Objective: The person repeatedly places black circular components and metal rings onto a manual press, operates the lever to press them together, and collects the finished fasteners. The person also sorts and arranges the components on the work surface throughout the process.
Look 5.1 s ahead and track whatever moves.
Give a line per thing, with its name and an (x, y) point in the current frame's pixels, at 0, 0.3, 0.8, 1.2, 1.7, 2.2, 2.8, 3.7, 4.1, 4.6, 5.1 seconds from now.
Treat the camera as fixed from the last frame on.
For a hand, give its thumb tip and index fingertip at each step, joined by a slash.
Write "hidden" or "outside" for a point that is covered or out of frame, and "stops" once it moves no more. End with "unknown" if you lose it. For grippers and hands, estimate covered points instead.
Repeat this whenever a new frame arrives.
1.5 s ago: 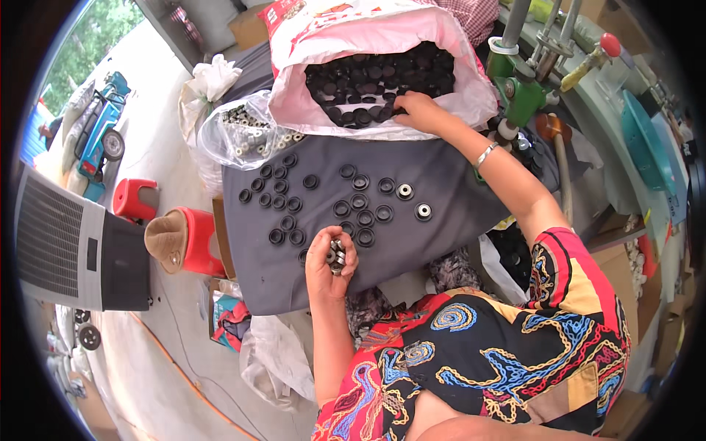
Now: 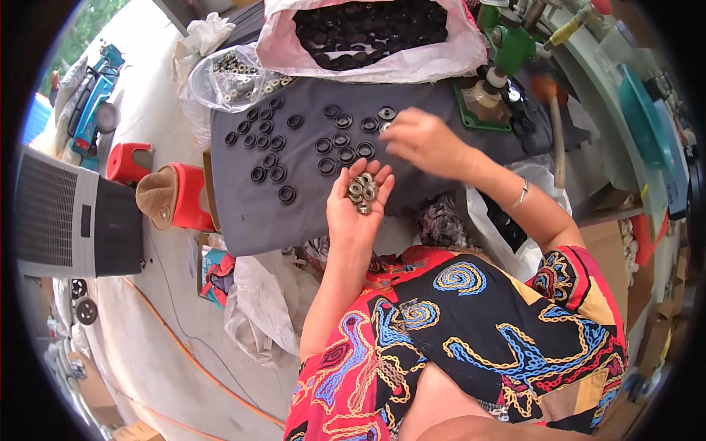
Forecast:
handful of metal rings: (362, 192) (376, 206) (381, 206) (373, 203) (393, 184) (371, 185) (370, 195) (369, 209) (362, 211) (332, 200) (334, 206)
black round cap: (386, 112) (386, 112) (386, 112) (386, 112) (386, 112) (386, 112) (386, 112) (386, 112) (386, 115) (400, 101) (402, 106)
left hand: (341, 169)/(361, 160) (359, 178)/(374, 170) (364, 182)/(384, 178) (354, 179)/(375, 175) (376, 168)/(390, 166) (350, 170)/(364, 166) (364, 171)/(373, 167) (359, 184)/(368, 177) (348, 184)/(361, 177) (319, 177)/(329, 169) (322, 182)/(332, 177)
right hand: (391, 153)/(391, 143) (395, 209)/(389, 198) (422, 141)/(421, 129) (427, 126)/(427, 119) (442, 113)/(445, 106) (381, 189)/(358, 184) (385, 202)/(364, 197) (399, 114)/(393, 105) (392, 114)/(387, 106) (403, 100)/(403, 94) (375, 27)/(368, 23)

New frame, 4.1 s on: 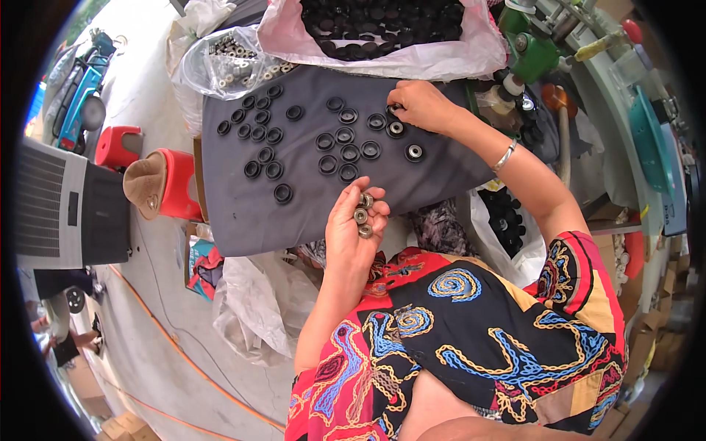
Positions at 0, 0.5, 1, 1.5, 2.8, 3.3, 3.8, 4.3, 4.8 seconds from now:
handful of metal rings: (363, 215) (331, 202) (333, 209) (332, 208) (344, 214) (342, 213) (325, 221) (329, 213) (333, 222)
black round cap: (393, 112) (410, 99) (412, 106) stops
metal ring: (393, 108) (403, 106) (413, 103) stops
left hand: (350, 186)/(363, 179) (318, 176)/(329, 168) (321, 183)/(333, 177) (320, 179)/(334, 169) (333, 183)/(344, 173) (331, 188)/(341, 173) (310, 198)/(320, 183) (326, 192)/(326, 176) (331, 197)/(332, 183)
right hand: (399, 111)/(393, 103) (411, 98)/(411, 91) (384, 17)/(378, 13) (375, 42)/(370, 30) (390, 104)/(383, 95) (383, 106)/(383, 97) (315, 165)/(319, 123) (377, 55)/(376, 52) (371, 50)/(362, 38)

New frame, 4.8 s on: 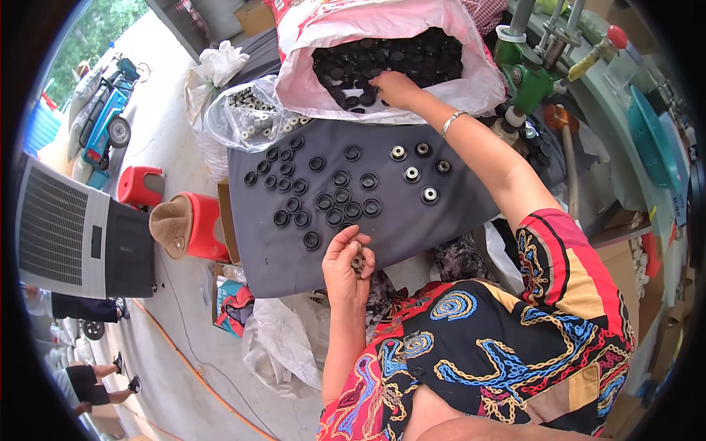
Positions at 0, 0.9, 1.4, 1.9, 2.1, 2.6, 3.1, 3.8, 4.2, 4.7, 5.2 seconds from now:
handful of metal rings: (357, 262) (359, 256) (359, 257) (358, 258) (358, 259) (351, 259) (351, 258) hidden hidden (350, 256) (344, 254)
black round cap: hidden hidden hidden hidden hidden hidden hidden hidden hidden (449, 150) (450, 184)
left hand: (354, 241)/(355, 228) (355, 236)/(356, 224) (355, 236)/(356, 225) (355, 237)/(355, 225) (355, 237)/(356, 225) (350, 242)/(350, 227) (350, 241)/(350, 226) (365, 241)/(360, 223) (364, 228)/(361, 212) (350, 235)/(348, 221) (345, 237)/(342, 221)
right hand: (378, 96)/(369, 85) (435, 88)/(437, 77) (435, 84)/(433, 75) (412, 80)/(406, 75) (406, 80)/(402, 73) (410, 75)/(407, 71) (414, 77)/(414, 71) (398, 87)/(394, 70) (406, 77)/(404, 61) (445, 160)/(439, 140) (447, 188)/(447, 168)

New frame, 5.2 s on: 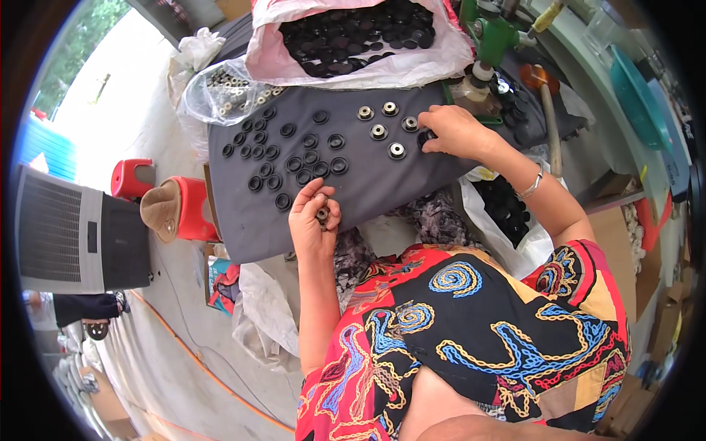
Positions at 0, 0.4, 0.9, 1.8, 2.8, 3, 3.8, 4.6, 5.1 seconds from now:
handful of metal rings: (322, 215) hidden hidden (346, 219) (361, 235) (356, 235) (363, 218) (374, 218) hidden
black round cap: (425, 138) (436, 149) (430, 153) (374, 178) (373, 186) stops
metal ring: hidden hidden hidden hidden (388, 180) (380, 178) (363, 191) stops
left hand: (323, 197)/(320, 181) (347, 186)/(346, 172) (341, 195)/(338, 179) (330, 199)/(342, 186) (348, 206)/(368, 199) (341, 205)/(360, 198) (340, 195)/(356, 186) (356, 193)/(367, 188) (358, 192)/(368, 193)
right hand: (428, 148)/(428, 129) (448, 149)/(447, 135) (441, 159)/(434, 139) (381, 184)/(381, 165) (392, 180)/(387, 174) (389, 177)/(382, 168) (371, 221)/(351, 214) (378, 216)/(362, 208) (379, 202)/(367, 195)

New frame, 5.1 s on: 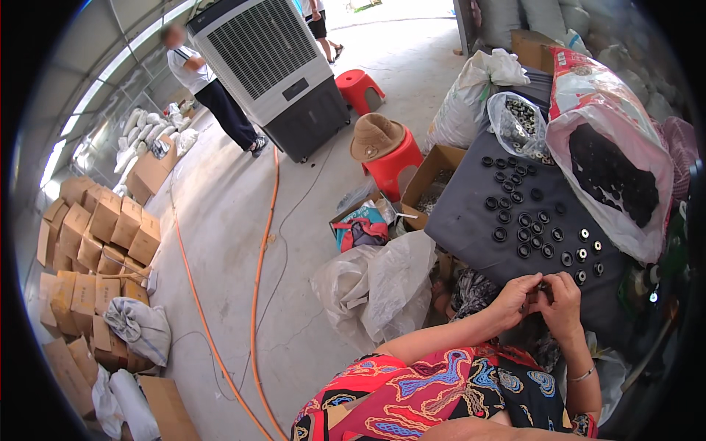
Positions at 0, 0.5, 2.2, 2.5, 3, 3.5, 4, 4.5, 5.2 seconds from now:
metal ring: (543, 287) (547, 289) (579, 257) (566, 257) stops
metal ring: hidden hidden hidden hidden hidden hidden (518, 285) (606, 247) (552, 248)
left hand: (537, 273)/(542, 280) (538, 277)/(539, 282) (513, 250)/(528, 262) (512, 253)/(525, 263) (514, 248)/(533, 256) (521, 253)/(540, 262) (521, 260)/(539, 270) (511, 251)/(528, 260) (513, 253)/(525, 263)
right hand: (546, 291)/(547, 280) (548, 292)/(549, 281) (579, 263)/(578, 253) (568, 261)/(568, 255) (565, 266)/(569, 260) (518, 302)/(522, 291) (517, 311)/(515, 299) (603, 253)/(605, 243) (557, 257)/(557, 246)

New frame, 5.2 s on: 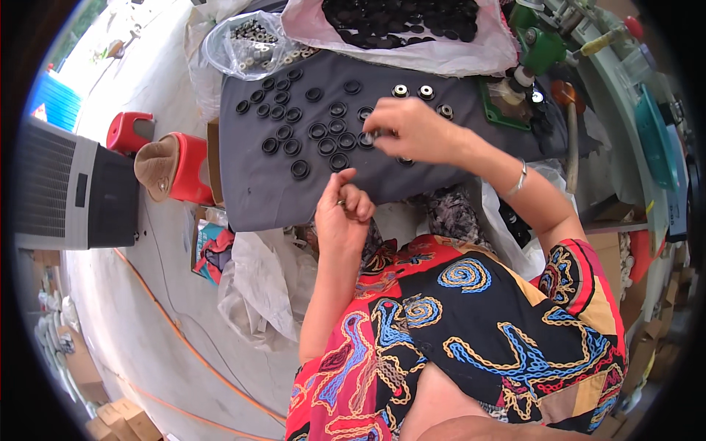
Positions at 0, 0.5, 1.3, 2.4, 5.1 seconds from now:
left hand: (330, 174)/(350, 173) (316, 170)/(323, 164) (404, 153)/(401, 141) (283, 154)/(285, 149) (266, 167)/(263, 158)
right hand: (382, 141)/(371, 131) (389, 181)/(380, 164) (402, 130)/(384, 137) (408, 38)/(406, 43) unknown

